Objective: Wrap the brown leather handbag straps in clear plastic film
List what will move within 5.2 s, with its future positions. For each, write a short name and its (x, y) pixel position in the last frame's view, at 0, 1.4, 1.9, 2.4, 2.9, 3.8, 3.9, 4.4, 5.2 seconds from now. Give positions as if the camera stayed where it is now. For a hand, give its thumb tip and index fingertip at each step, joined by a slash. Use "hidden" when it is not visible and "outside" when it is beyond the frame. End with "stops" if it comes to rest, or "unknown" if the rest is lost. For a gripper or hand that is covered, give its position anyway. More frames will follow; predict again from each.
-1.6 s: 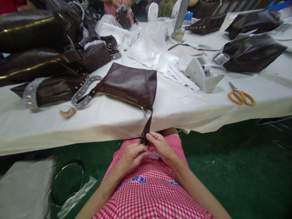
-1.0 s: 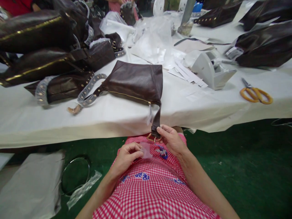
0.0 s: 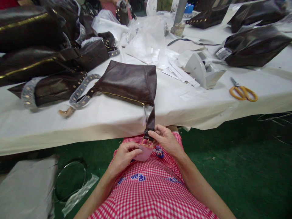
clear plastic sleeve: (143, 153) (144, 150) (144, 148) (144, 148) (144, 147) (144, 146) (144, 146) (150, 146) (150, 145)
left hand: (142, 152)/(142, 153) (142, 143)/(144, 142) (143, 141)/(144, 139) (143, 140)/(143, 137) (144, 138)/(144, 137) (145, 135)/(145, 132) (146, 135)/(144, 129) (152, 136)/(150, 132) (152, 136)/(150, 132)
right hand: (148, 132)/(151, 134) (147, 132)/(148, 134) (148, 131)/(149, 135) (148, 131)/(149, 135) (148, 131)/(149, 135) (149, 130)/(152, 137) (148, 130)/(151, 137) (159, 136)/(160, 136) (157, 138)/(157, 141)

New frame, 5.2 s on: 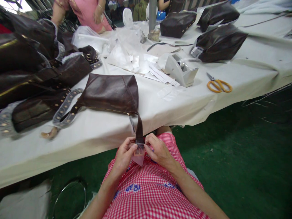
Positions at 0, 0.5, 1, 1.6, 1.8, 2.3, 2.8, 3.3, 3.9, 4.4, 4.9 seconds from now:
clear plastic sleeve: (139, 155) (138, 155) (137, 155) (136, 154) (138, 154) (139, 149) (139, 152) (138, 153) (138, 155) (138, 156) (141, 157)
left hand: (139, 145)/(138, 140) (139, 145)/(138, 141) (138, 146)/(139, 142) (136, 144)/(137, 144) (136, 143)/(138, 145) (137, 141)/(138, 144) (139, 139)/(136, 144) (137, 142)/(135, 138) (139, 145)/(141, 147) (139, 144)/(140, 141) (140, 143)/(138, 140)
right hand: (146, 145)/(146, 148) (145, 145)/(145, 149) (145, 145)/(145, 147) (142, 144)/(142, 147) (143, 143)/(143, 146) (144, 143)/(141, 146) (144, 134)/(144, 133) (139, 136)/(142, 135) (138, 136)/(143, 136) (138, 139)/(142, 139) (146, 146)/(147, 145)

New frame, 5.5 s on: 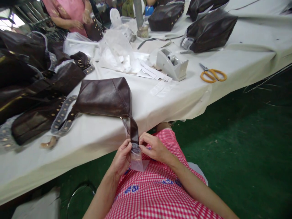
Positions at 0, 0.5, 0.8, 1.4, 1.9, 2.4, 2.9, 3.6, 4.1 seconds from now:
clear plastic sleeve: (136, 158) (137, 156) (134, 156) (136, 156) (137, 151) (134, 150) (136, 151) (139, 149) (138, 155)
left hand: (134, 144)/(134, 141) (134, 143)/(136, 142) (132, 143)/(135, 142) (136, 144)/(137, 149) (136, 154)/(140, 157) (133, 154)/(136, 149) (131, 152)/(132, 152) (136, 149)/(139, 149) (135, 149)/(135, 154)
right hand: (140, 146)/(141, 148) (141, 144)/(141, 146) (139, 143)/(140, 145) (139, 139)/(139, 143) (138, 143)/(140, 144) (137, 143)/(137, 144) (138, 143)/(140, 145) (141, 142)/(143, 144) (140, 144)/(142, 147)

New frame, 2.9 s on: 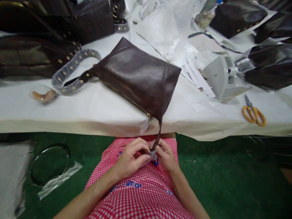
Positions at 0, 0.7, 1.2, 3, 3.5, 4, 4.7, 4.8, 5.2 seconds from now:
brown leather handbag: (138, 77) (138, 77) (137, 78) (140, 81) (142, 79) (141, 79) (142, 80) (142, 80) (164, 75)
clear plastic sleeve: (152, 155) (155, 153) (152, 159) (169, 185) (163, 175) (158, 170) (155, 169) (152, 172) (155, 197)
left hand: (150, 155)/(153, 156) (152, 152)/(156, 154) (150, 152)/(150, 157) (163, 165)/(166, 174) (156, 159)/(163, 162) (159, 157)/(158, 162) (158, 160)/(158, 152) (158, 157)/(157, 152) (154, 155)/(153, 151)
right hand: (156, 146)/(154, 148) (158, 147)/(159, 149) (157, 148)/(157, 151) (161, 148)/(160, 149) (164, 148)/(162, 146) (163, 146)/(163, 145) (163, 147)/(163, 148) (163, 148)/(163, 149) (173, 157)/(167, 159)

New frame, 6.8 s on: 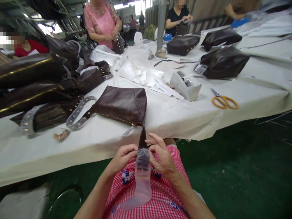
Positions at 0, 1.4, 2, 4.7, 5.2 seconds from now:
brown leather handbag: (121, 105) (117, 112) (119, 113) (116, 99) (116, 99)
clear plastic sleeve: (143, 178) (118, 173) (125, 155) (166, 110) (166, 110)
orange-handled scissors: (222, 100) (222, 100) (222, 100) hidden (143, 120)
left hand: (140, 152)/(140, 157) (124, 168)/(124, 172) (122, 150)/(123, 159) (98, 129)/(110, 126) (100, 136)/(109, 131)
right hand: (151, 152)/(150, 155) (130, 134)/(129, 139) (124, 143)/(124, 141) unknown

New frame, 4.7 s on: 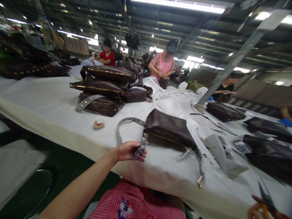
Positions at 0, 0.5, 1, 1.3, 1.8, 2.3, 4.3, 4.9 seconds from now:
brown leather handbag: (169, 129) (167, 129) (165, 124) (164, 125) (164, 126) (165, 129) (177, 134) (176, 136)
orange-handled scissors: hidden (174, 157) (162, 141) (161, 143) (160, 145) (160, 146) (273, 193) (273, 193)
left hand: (142, 144)/(146, 145) (138, 149)/(144, 149) (136, 151)/(143, 153) (137, 152)/(143, 154) (137, 156)/(143, 157) (138, 159)/(144, 160) (152, 167)/(151, 170) (147, 185)/(149, 167)

